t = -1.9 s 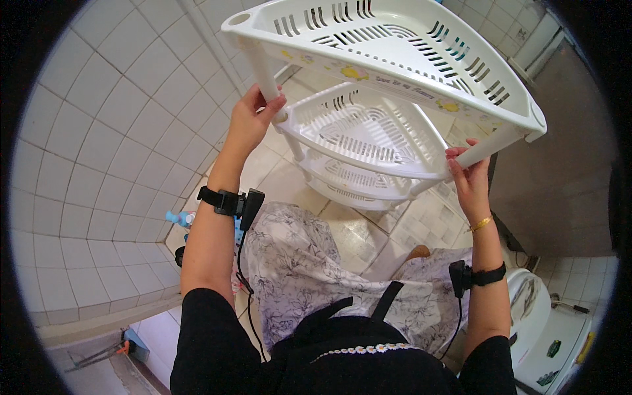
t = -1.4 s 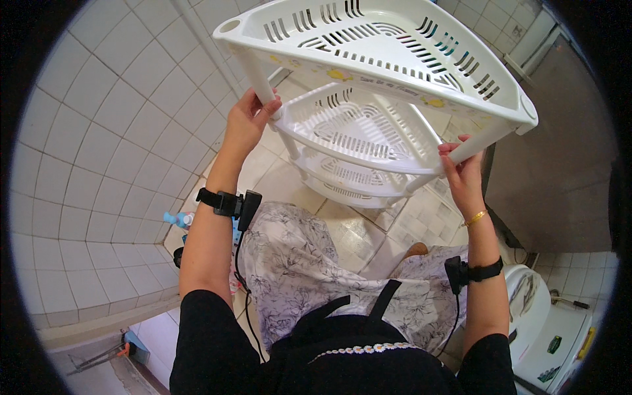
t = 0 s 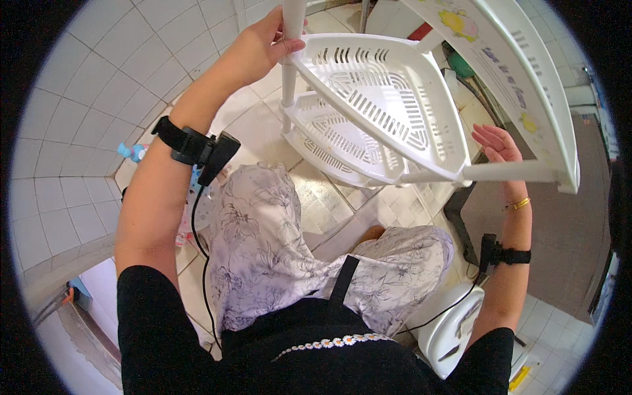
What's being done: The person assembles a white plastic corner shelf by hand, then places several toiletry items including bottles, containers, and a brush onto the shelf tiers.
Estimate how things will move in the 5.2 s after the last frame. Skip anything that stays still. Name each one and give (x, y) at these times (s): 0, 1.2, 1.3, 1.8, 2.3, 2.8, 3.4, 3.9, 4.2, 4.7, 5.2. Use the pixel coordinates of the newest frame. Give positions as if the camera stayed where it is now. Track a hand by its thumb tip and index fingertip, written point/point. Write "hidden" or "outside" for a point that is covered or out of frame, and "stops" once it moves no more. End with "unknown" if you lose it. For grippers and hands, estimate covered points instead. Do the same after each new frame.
white plastic corner shelf: (415, 104) (390, 94) (392, 94) (387, 89) (397, 86) (380, 80) (401, 81) (379, 72) (381, 78) (378, 86) (366, 73)
left hand: (293, 53)/(292, 30) (279, 18)/outside (279, 19)/outside (284, 12)/outside (281, 22)/(280, 25) (274, 20)/(278, 21) (295, 32)/(291, 20) (268, 37)/(264, 24) (268, 41)/(258, 31) (272, 37)/(257, 35) (273, 38)/(262, 27)
right hand: (483, 156)/(480, 131) (432, 58)/(427, 50) (434, 61)/(429, 50) (443, 53)/(437, 44) (456, 82)/(454, 70) (448, 220)/(457, 169) (464, 203)/(457, 196) (467, 182)/(461, 184) (462, 182)/(458, 186) (466, 180)/(462, 185) (464, 178)/(457, 177)

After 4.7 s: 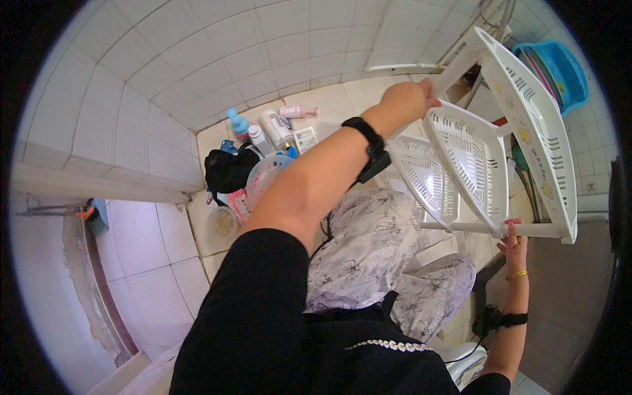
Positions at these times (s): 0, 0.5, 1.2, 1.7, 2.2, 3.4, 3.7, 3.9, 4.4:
white plastic corner shelf: (479, 163) (474, 153) (480, 151) (454, 127) (450, 118) (467, 132) (463, 129) (461, 131) (465, 137)
black mesh bag: (229, 170) (229, 170) (229, 170) (229, 170) (229, 170) (229, 170) (229, 170) (229, 170) (254, 169)
left hand: (437, 112)/(423, 103) (434, 111)/(424, 97) (432, 110)/(422, 97) (388, 106)/(375, 76) (265, 188)/(259, 165) (302, 256)/(306, 249) (271, 278)/(274, 276) (263, 237)/(262, 234) (272, 180)/(262, 157)
right hand: (509, 230)/(505, 233) (508, 228)/(503, 228) (500, 216)/(499, 214) (487, 176)/(485, 172) (485, 168)/(483, 163) (513, 185)/(513, 182) (507, 182)/(507, 179) (507, 184)/(507, 178) (510, 190)/(510, 185)

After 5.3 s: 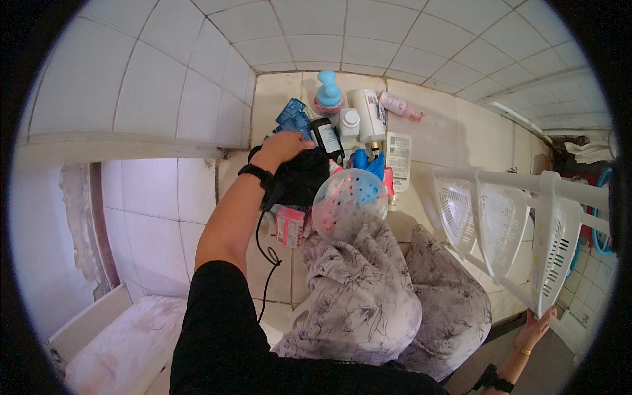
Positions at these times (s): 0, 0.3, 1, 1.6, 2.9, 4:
white plastic corner shelf: (538, 232) (536, 234) (536, 234) (534, 233) (544, 229) (591, 292)
black mesh bag: (296, 178) (320, 197) stops
pink bottle with blue pump: (328, 95) (328, 95) (328, 95) (325, 95) (416, 153) (416, 153)
dark bottle with white label: (327, 138) (327, 138) (328, 136) (386, 206) stops
crumpled blue tube: (292, 117) (297, 120) (273, 138) hidden hidden hidden
left hand: (306, 158)/(297, 147) (293, 134)/(288, 116) (304, 147)/(313, 130) (314, 116)/(306, 94) (417, 148)/(419, 130) (530, 249)/(542, 220)
right hand: (549, 319)/(550, 311) (549, 321)/(549, 313) (550, 318)/(551, 310) (548, 318)/(552, 310) (551, 316)/(550, 310) (563, 367)/(560, 352)

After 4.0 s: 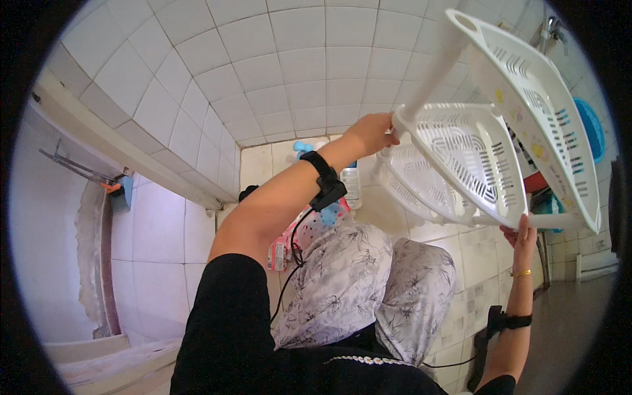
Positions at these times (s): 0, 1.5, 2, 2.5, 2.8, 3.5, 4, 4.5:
white plastic corner shelf: (469, 153) (318, 98) (325, 113) (327, 122) (318, 117) (287, 106) (278, 102) (271, 102)
left hand: (391, 149)/(392, 138) (222, 178)/(203, 167) (254, 194)/(237, 181) (269, 194)/(254, 180) (265, 188)/(249, 174) (238, 166)/(223, 156) (230, 161)/(213, 157) (229, 159)/(215, 154)
right hand: (523, 222)/(516, 222) (446, 131)/(442, 109) (421, 127)/(424, 104) (409, 127)/(411, 110) (395, 124)/(398, 110) (386, 136)/(388, 114) (423, 148)/(411, 126) (418, 162)/(402, 140)

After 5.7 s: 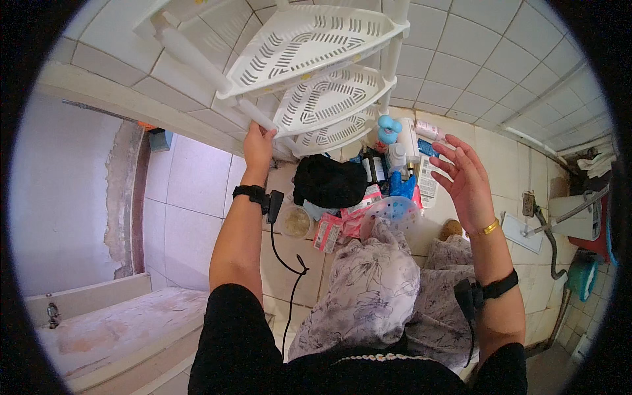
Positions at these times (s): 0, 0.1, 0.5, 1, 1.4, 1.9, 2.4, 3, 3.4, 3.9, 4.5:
white plastic corner shelf: (311, 64) (314, 63) (306, 64) (311, 58) (309, 46) (313, 54) (309, 53) (297, 50) (300, 50) (295, 47) (306, 44)
left hand: (271, 139)/(262, 132) (274, 139)/(264, 131) (273, 134)/(265, 133) (262, 132)/(248, 128) (223, 104)/(213, 101) (233, 109)/(217, 103) (240, 111)/(227, 101) (232, 110)/(220, 103) (234, 107)/(211, 101) (230, 108)/(207, 108) (241, 106)/(250, 79)
right hand: (458, 156)/(445, 145) (459, 155)/(445, 144) (454, 157)/(442, 148) (463, 166)/(452, 153) (471, 175)/(459, 161) (487, 176)/(472, 161) (486, 176)/(472, 161) (481, 178)/(466, 163) (475, 178)/(464, 162) (479, 179)/(466, 163) (492, 182)/(479, 163)

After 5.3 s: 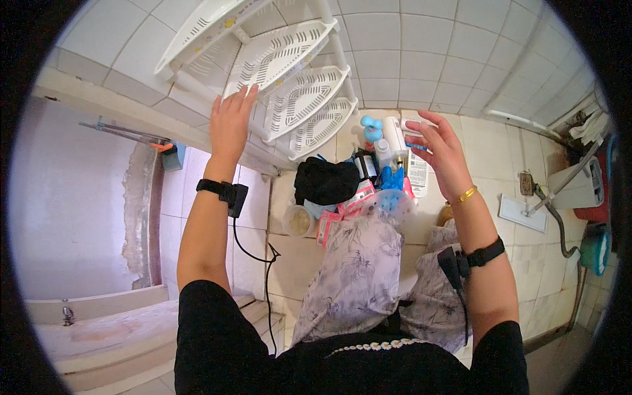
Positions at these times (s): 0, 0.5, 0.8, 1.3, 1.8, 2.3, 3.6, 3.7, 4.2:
black mesh bag: (327, 182) (327, 182) (327, 182) (330, 169) (325, 159) (387, 125) (432, 112) (431, 110) (435, 104)
left hand: (242, 117)/(252, 93) (281, 174)/(288, 164) (311, 194)/(315, 192) (343, 199)/(341, 188) (323, 172)/(325, 169) (340, 148)/(359, 138) (398, 134)/(408, 106) (401, 138)/(418, 112) (414, 150)/(433, 120)
right hand: (420, 131)/(415, 122) (416, 148)/(411, 140) (399, 141)/(395, 136) (381, 128)/(380, 125) (384, 127)/(382, 124) (425, 120)/(396, 128) (417, 134)/(424, 121) (414, 136)/(422, 121) (420, 139)/(421, 114)

